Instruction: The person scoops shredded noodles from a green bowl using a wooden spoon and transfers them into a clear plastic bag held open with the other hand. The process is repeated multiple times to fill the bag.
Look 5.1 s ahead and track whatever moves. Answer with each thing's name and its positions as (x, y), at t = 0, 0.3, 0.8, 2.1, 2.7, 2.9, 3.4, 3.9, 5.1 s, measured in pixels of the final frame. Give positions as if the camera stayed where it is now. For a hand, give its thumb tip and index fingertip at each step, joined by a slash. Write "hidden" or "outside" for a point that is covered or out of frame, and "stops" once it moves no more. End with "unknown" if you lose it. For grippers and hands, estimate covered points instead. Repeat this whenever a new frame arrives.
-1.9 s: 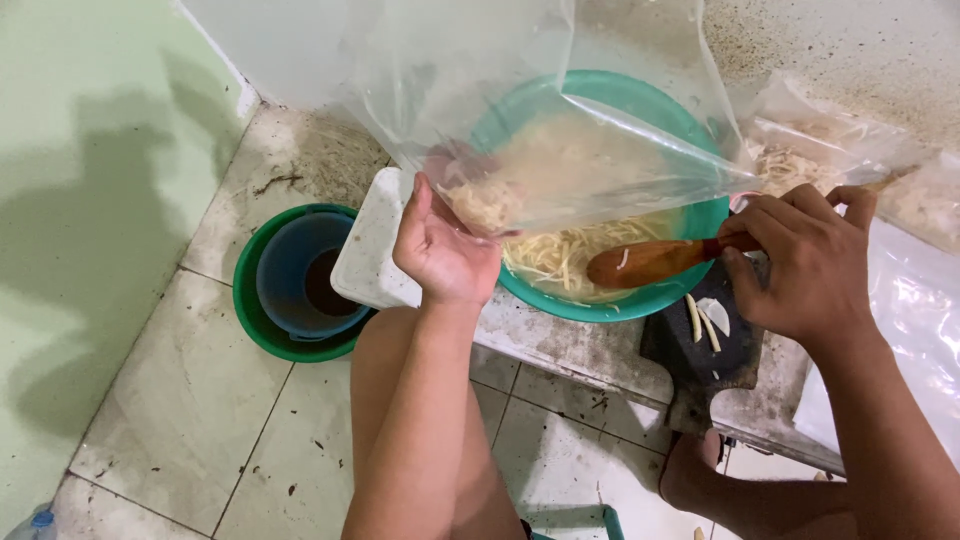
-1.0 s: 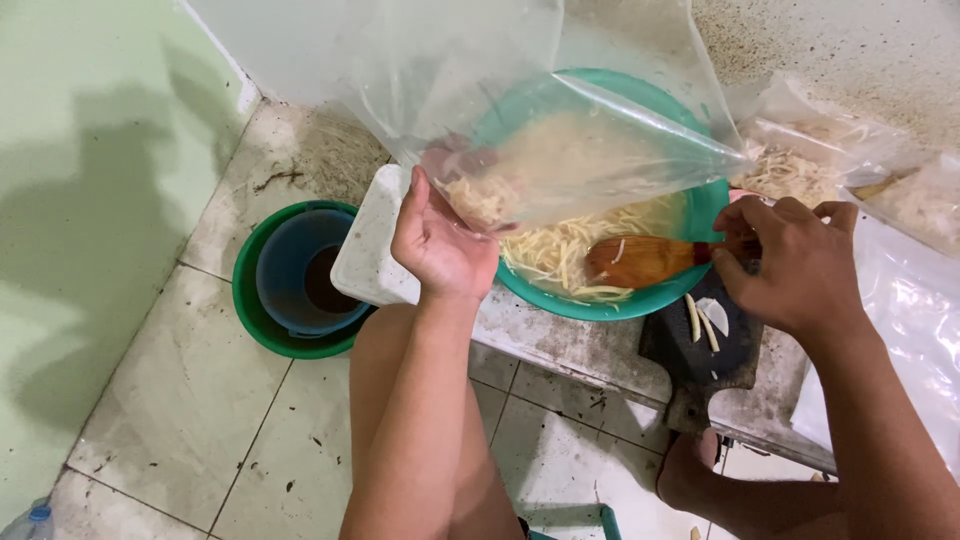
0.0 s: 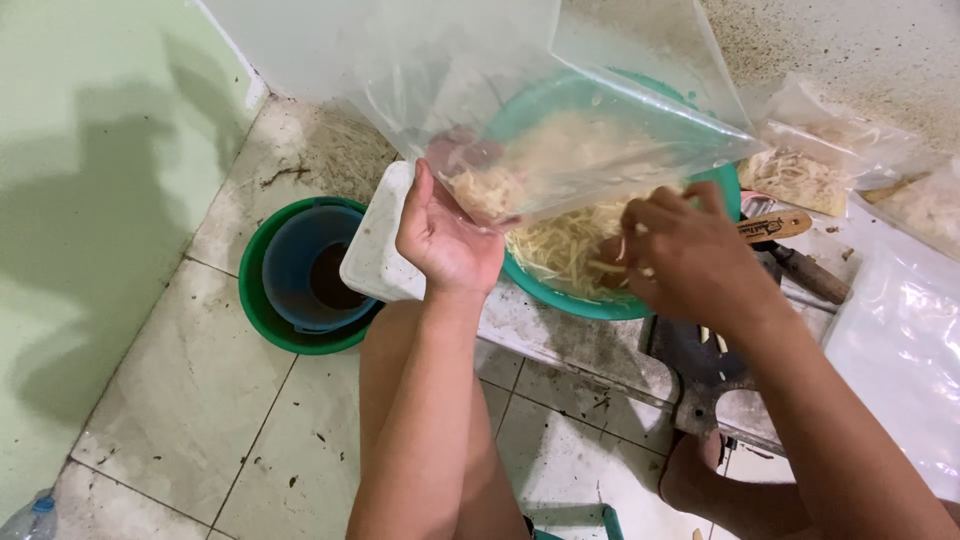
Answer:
clear plastic bag with noodles: (543, 111) (548, 112) (539, 112) (551, 114) (560, 113) (559, 114) (562, 112) stops
thick pale noodle strip: (607, 267) (753, 280) (710, 314) (694, 317) stops
left hand: (416, 165)/(441, 129) (422, 172)/(458, 135) (423, 174)/(457, 141) (429, 174)/(465, 140) (431, 172)/(465, 138) (427, 174)/(464, 136) (421, 167)/(450, 129) (424, 167)/(452, 129) (437, 169)/(473, 132)
right hand: (639, 267)/(646, 266) (768, 309)/(786, 293) (723, 333)/(731, 332) (725, 339)/(720, 338) (695, 238)/(701, 208) (711, 219)/(730, 200) (592, 269)/(582, 273) (582, 260)/(579, 265) (672, 271)/(663, 253)

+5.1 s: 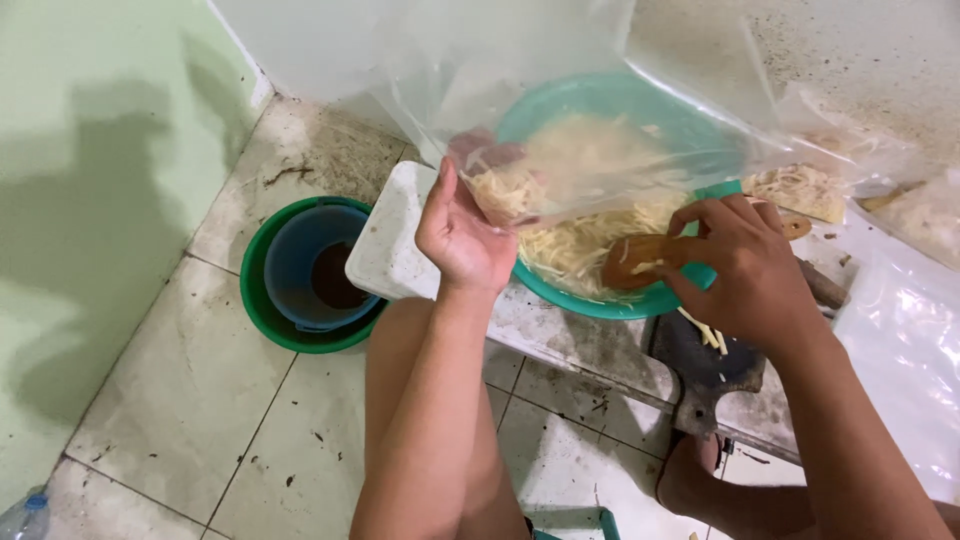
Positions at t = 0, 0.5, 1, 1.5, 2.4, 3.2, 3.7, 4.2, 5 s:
clear plastic bag with noodles: (573, 114) (554, 105) (546, 106) (553, 108) (579, 117) (577, 112) (565, 106) (574, 98) (563, 100)
wooden spoon: (660, 253) (660, 253) (660, 253) (660, 253) (695, 259) (710, 226) (721, 225) (723, 202) (730, 210)
thick pale noodle strip: (648, 267) (702, 258) (747, 304) (707, 322) (715, 324) stops
right hand: (673, 271)/(664, 252) (721, 258)/(722, 246) (764, 310)/(765, 299) (728, 345)/(745, 334) (719, 261)/(732, 246) (716, 223)/(725, 205) (734, 223)/(742, 219) (728, 194)/(734, 193) (741, 214)/(752, 212)

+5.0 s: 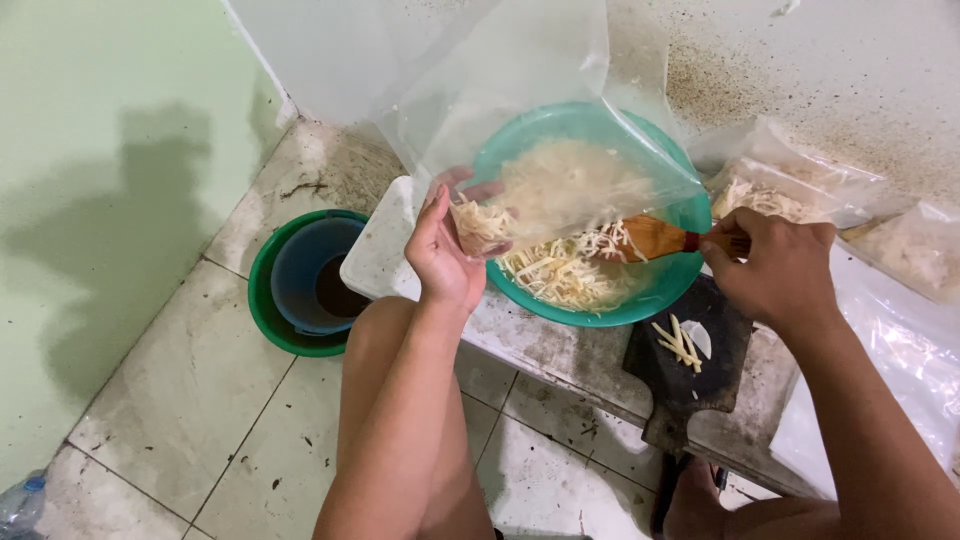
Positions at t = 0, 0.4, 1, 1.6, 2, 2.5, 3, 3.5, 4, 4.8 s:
wooden spoon: (682, 240) (727, 223) (705, 225) (666, 258) (677, 257) (679, 246) (648, 262) (673, 253) (662, 258) (686, 261)
right hand: (709, 249)/(720, 249) (760, 226)/(771, 228) (732, 221)/(743, 222) (692, 261)/(700, 257) (708, 263)/(707, 256) (707, 243)/(713, 239) (670, 263)/(680, 262) (700, 256)/(701, 253) (690, 250)/(696, 243) (709, 261)/(716, 263)

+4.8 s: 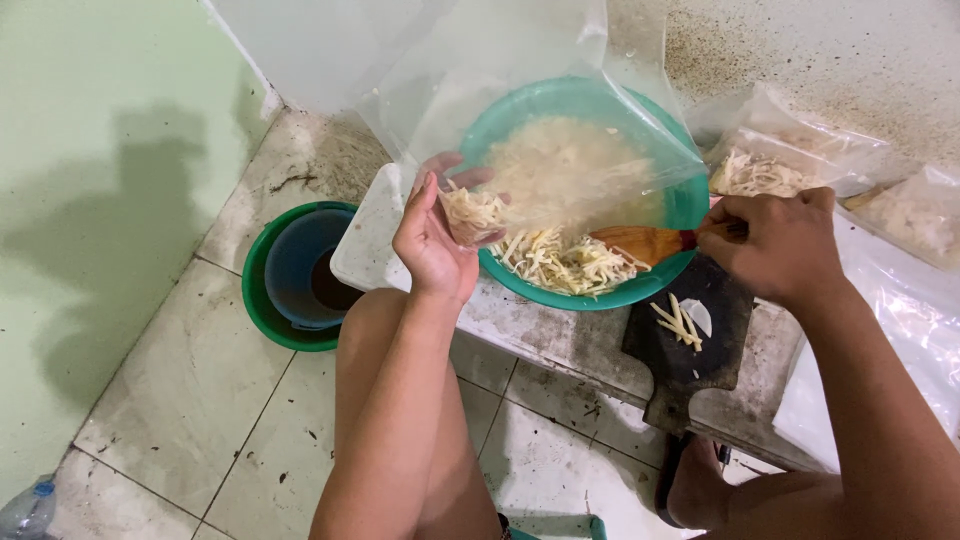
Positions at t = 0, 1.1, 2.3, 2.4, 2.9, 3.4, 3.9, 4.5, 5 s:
wooden spoon: (681, 240) (690, 210) (716, 201) (722, 196) (705, 209) (701, 216) (700, 228) (665, 237) (650, 249)
right hand: (704, 239)/(711, 241) (710, 207)/(725, 205) (741, 204)/(756, 217) (748, 198)/(762, 212) (736, 205)/(747, 201) (725, 221)/(740, 215) (728, 236)/(728, 220) (695, 233)/(697, 231) (674, 250)/(683, 243)

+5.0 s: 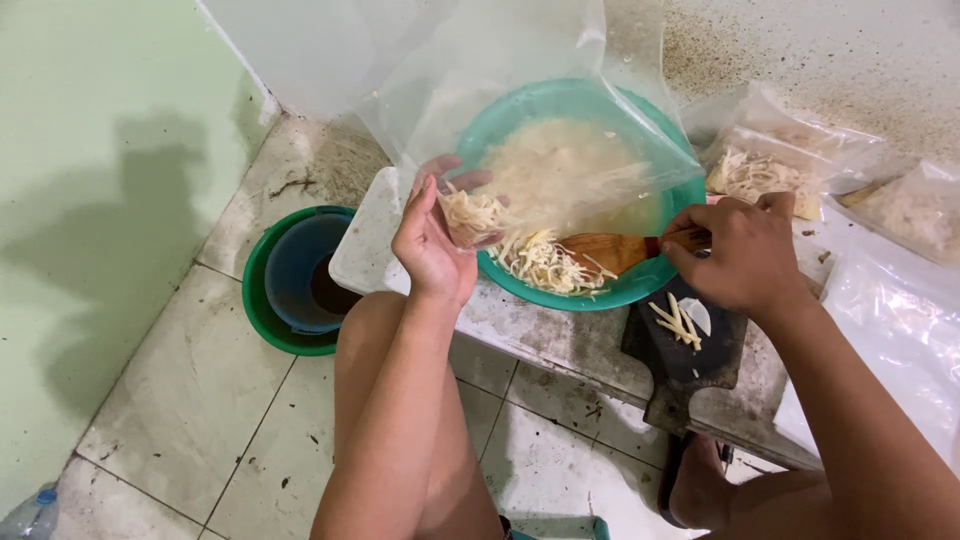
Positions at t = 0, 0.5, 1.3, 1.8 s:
wooden spoon: (648, 247) (678, 227) stops
right hand: (672, 248)/(681, 242) (705, 233)/(707, 222) stops

